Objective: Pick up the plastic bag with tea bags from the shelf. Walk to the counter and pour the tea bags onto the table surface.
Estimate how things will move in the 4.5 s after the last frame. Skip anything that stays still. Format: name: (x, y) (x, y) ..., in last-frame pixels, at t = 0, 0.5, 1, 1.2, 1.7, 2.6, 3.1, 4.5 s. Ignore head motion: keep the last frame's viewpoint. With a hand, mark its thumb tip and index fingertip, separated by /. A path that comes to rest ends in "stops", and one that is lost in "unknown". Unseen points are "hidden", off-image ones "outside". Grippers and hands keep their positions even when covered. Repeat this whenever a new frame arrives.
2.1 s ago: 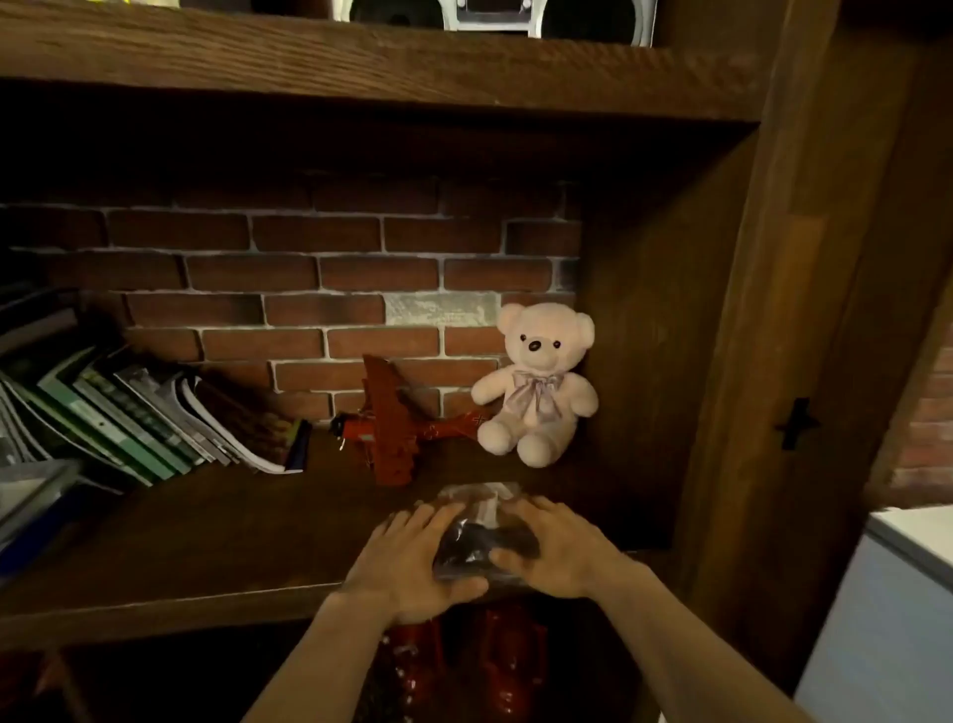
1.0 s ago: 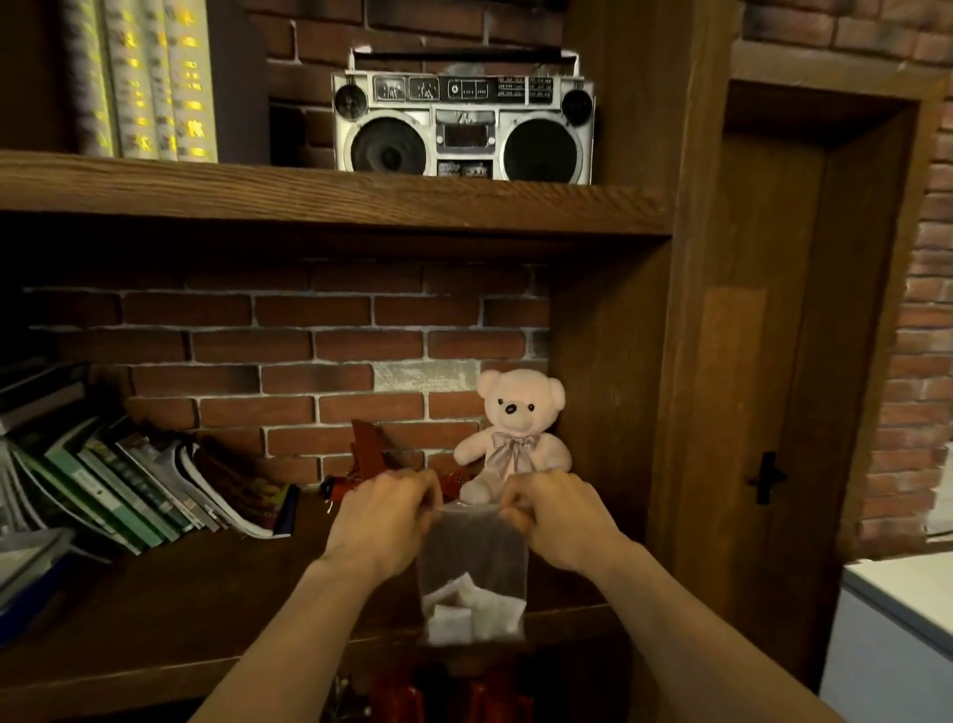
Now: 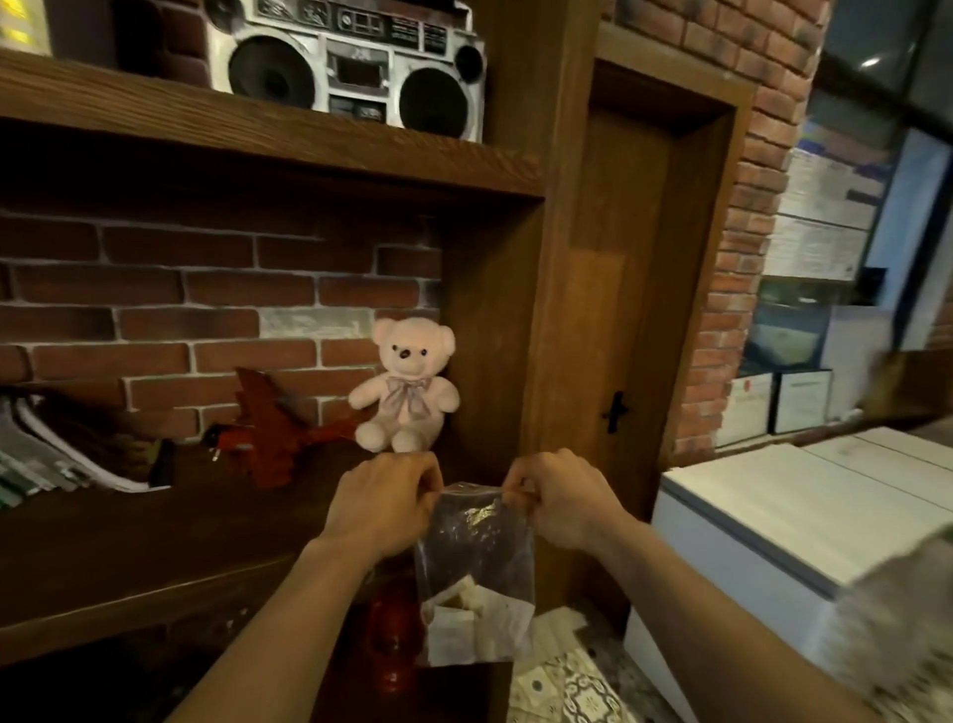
clear plastic bag: (475, 574) (865, 618) outside hidden hidden outside outside outside
bunch of white tea bags: (474, 622) (874, 669) outside hidden hidden outside outside outside
left hand: (441, 489)/(440, 485) (811, 522)/(825, 522) outside outside unknown
right hand: (522, 500)/(505, 502) (922, 557)/(903, 547) outside unknown

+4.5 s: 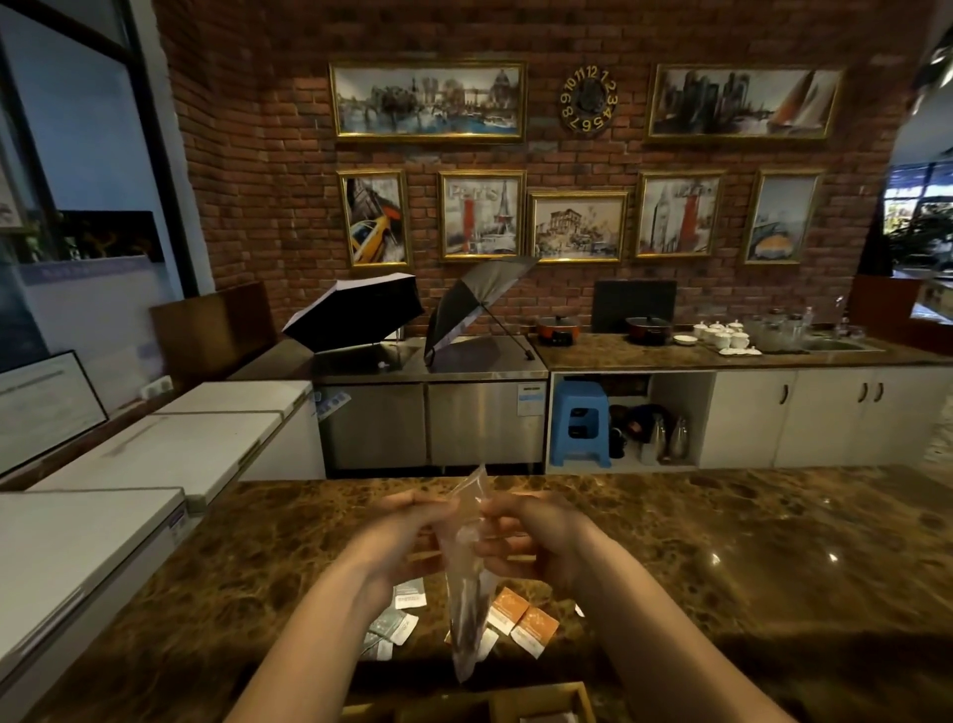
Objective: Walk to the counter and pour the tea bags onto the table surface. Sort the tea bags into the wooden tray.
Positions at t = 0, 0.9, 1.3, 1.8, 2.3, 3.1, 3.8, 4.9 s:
clear plastic bag: (469, 574) (480, 529) (487, 495) (480, 616) (462, 679) (454, 712) (455, 702) (562, 667)
bunch of white tea bags: (469, 619) (462, 582) (524, 522) (516, 562) (474, 620) (462, 646) (458, 649) outside
left hand: (464, 507)/(457, 511) (462, 469)/(461, 479) (422, 461)/(436, 460) (458, 516)/(437, 489) (466, 618)/(470, 588) (454, 635)/(459, 601) (456, 629)/(456, 603) (539, 607)/(534, 589)
right hand: (478, 509)/(475, 514) (523, 540)/(517, 563) (529, 532)/(503, 530) (530, 602)/(518, 560) (497, 634)/(489, 587) (494, 622)/(494, 611) (483, 616)/(479, 617) (568, 601)/(565, 594)

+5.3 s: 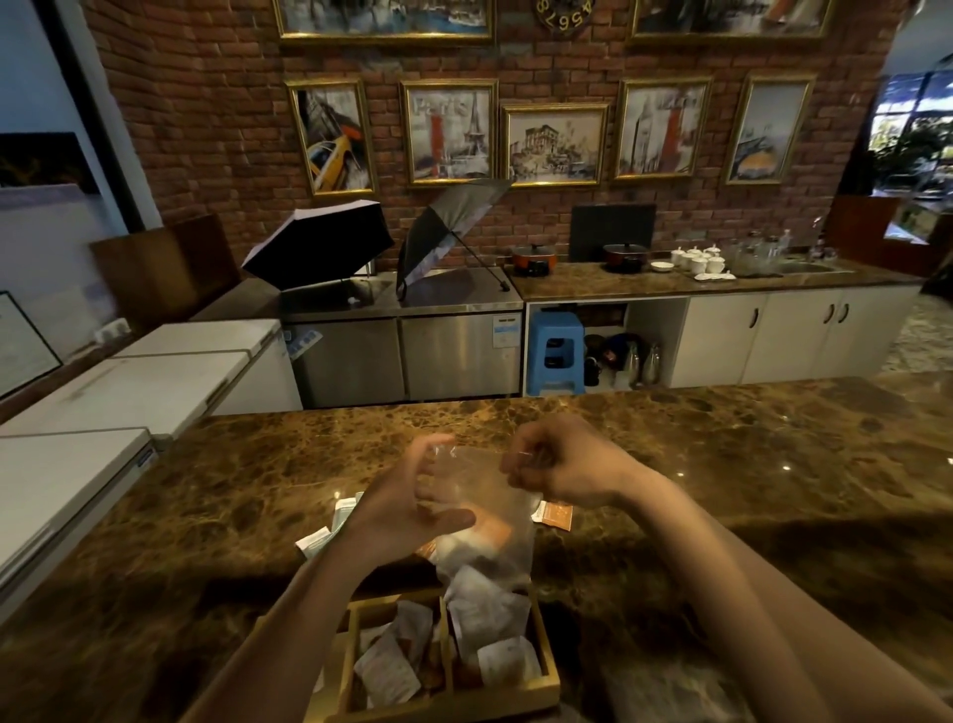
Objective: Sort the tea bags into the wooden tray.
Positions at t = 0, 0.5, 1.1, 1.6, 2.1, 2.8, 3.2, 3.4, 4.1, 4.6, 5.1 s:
clear plastic bag: (482, 516) (504, 488) (651, 503) (768, 599) (750, 606) (762, 595) stops
bunch of white tea bags: (485, 619) (485, 619) (485, 619) (485, 619) (485, 619) (481, 624) (497, 646) (495, 646) (492, 641) (481, 639) (479, 644)
left hand: (477, 523)/(459, 440) (456, 509)/(462, 467) (604, 482)/(589, 441) (758, 603)/(750, 547) (725, 638)/(717, 573) (407, 627)/(410, 601) (412, 638)/(409, 615) (413, 642)/(407, 611) (413, 652)/(412, 593) (377, 633)/(392, 594) (411, 695)/(426, 652)
right hand: (510, 477)/(505, 469) (556, 435)/(552, 425) (749, 500)/(755, 476) (850, 607)/(888, 595) (817, 631)/(811, 617) (474, 616)/(454, 543) (482, 599)/(462, 567) (474, 598)/(470, 577) (510, 588)/(489, 575) (477, 589)/(458, 576) (463, 588)/(451, 578)

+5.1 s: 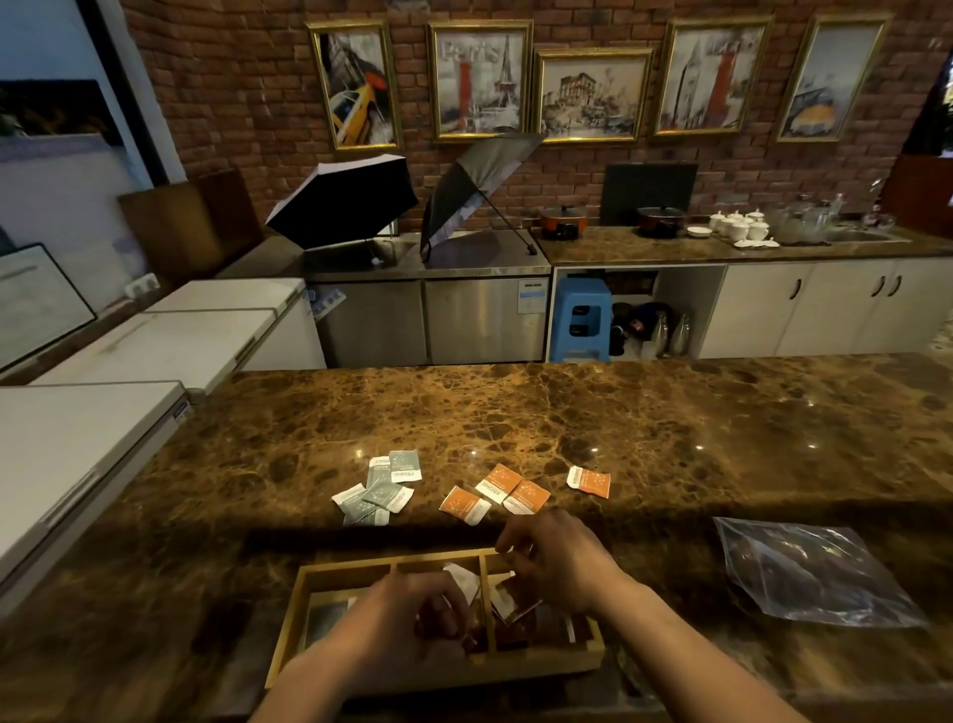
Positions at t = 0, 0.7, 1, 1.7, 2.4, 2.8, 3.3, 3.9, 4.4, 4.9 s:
orange tea packet: (465, 505) (465, 505) (465, 505) (472, 510) (462, 509) (454, 511) (447, 507) (446, 507) (468, 484) (504, 476)
orange tea packet: (526, 498) (526, 498) (526, 498) (526, 498) (516, 504) (532, 500) (584, 507) stops
orange tea packet: (588, 482) (588, 482) (588, 482) (579, 478) (550, 488) (533, 495) (592, 498) stops
left hand: (458, 652)/(472, 612) (455, 618)/(454, 595) (468, 572)/(455, 571) (461, 510)/(484, 477) (459, 513)/(461, 485) (448, 518)/(448, 484) (451, 524)/(443, 491) (456, 524)/(441, 494) (454, 472)/(464, 479) (512, 484)/(499, 462)
right hand: (507, 550)/(493, 540) (513, 541)/(500, 531) (523, 524)/(511, 518) (581, 489)/(570, 470) (520, 496)/(521, 490) (532, 495)/(533, 491) (581, 508)/(587, 481) (585, 494)/(586, 482) (577, 501)/(586, 482) (579, 501)/(589, 486)

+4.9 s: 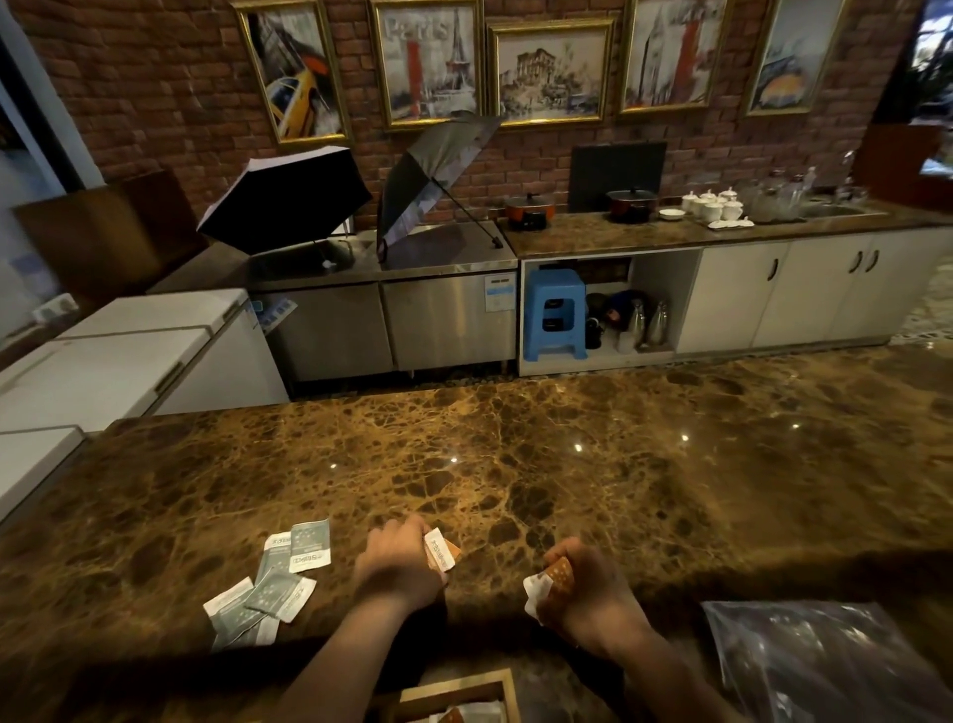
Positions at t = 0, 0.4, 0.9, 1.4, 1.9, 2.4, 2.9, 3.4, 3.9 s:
orange tea packet: (438, 550) (422, 555) (342, 616) outside outside hidden hidden hidden hidden
orange tea packet: (451, 552) (420, 570) (348, 658) outside outside hidden hidden hidden hidden
orange tea packet: (539, 599) (541, 611) (447, 674) outside outside hidden hidden hidden hidden
orange tea packet: (549, 577) (554, 593) (474, 658) outside outside hidden hidden hidden hidden
bunch of gray-green tea packets: (238, 614) (238, 614) (238, 614) (238, 614) (238, 614) (246, 618) (191, 633) (203, 638) (156, 632)
left hand: (445, 566)/(429, 534) (427, 585)/(416, 538) (365, 659)/(335, 588) outside outside (218, 629)/(232, 606) (154, 665)/(190, 641) (171, 636)/(187, 589) (134, 637)/(126, 590)
right hand: (527, 592)/(542, 564) (549, 583)/(547, 583) (475, 643)/(473, 587) outside/(415, 696) outside (297, 623)/(297, 592) (266, 614)/(267, 596) (281, 569)/(284, 559) (289, 564)/(286, 555)

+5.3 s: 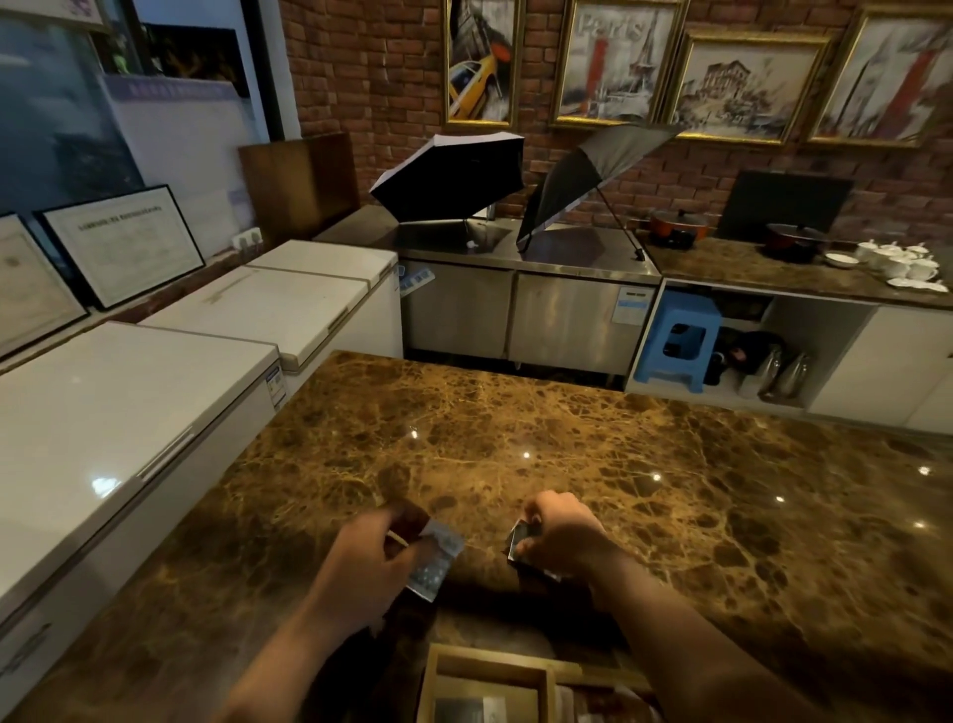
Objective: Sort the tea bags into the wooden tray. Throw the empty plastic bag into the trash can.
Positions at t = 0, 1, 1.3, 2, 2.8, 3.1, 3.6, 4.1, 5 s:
clear plastic bag: outside outside outside outside outside outside outside outside (733, 655)
bunch of gray-green tea packets: (429, 559) outside stops
bunch of gray-green tea packets: (524, 546) outside outside stops
left hand: (433, 540)/(433, 531) (464, 716)/(472, 695) (429, 660)/(444, 620) (673, 699)/(597, 577) outside outside outside outside outside
right hand: (518, 543)/(525, 512) (498, 700)/(492, 658) (499, 683)/(486, 632) outside/(690, 634) outside outside outside outside outside

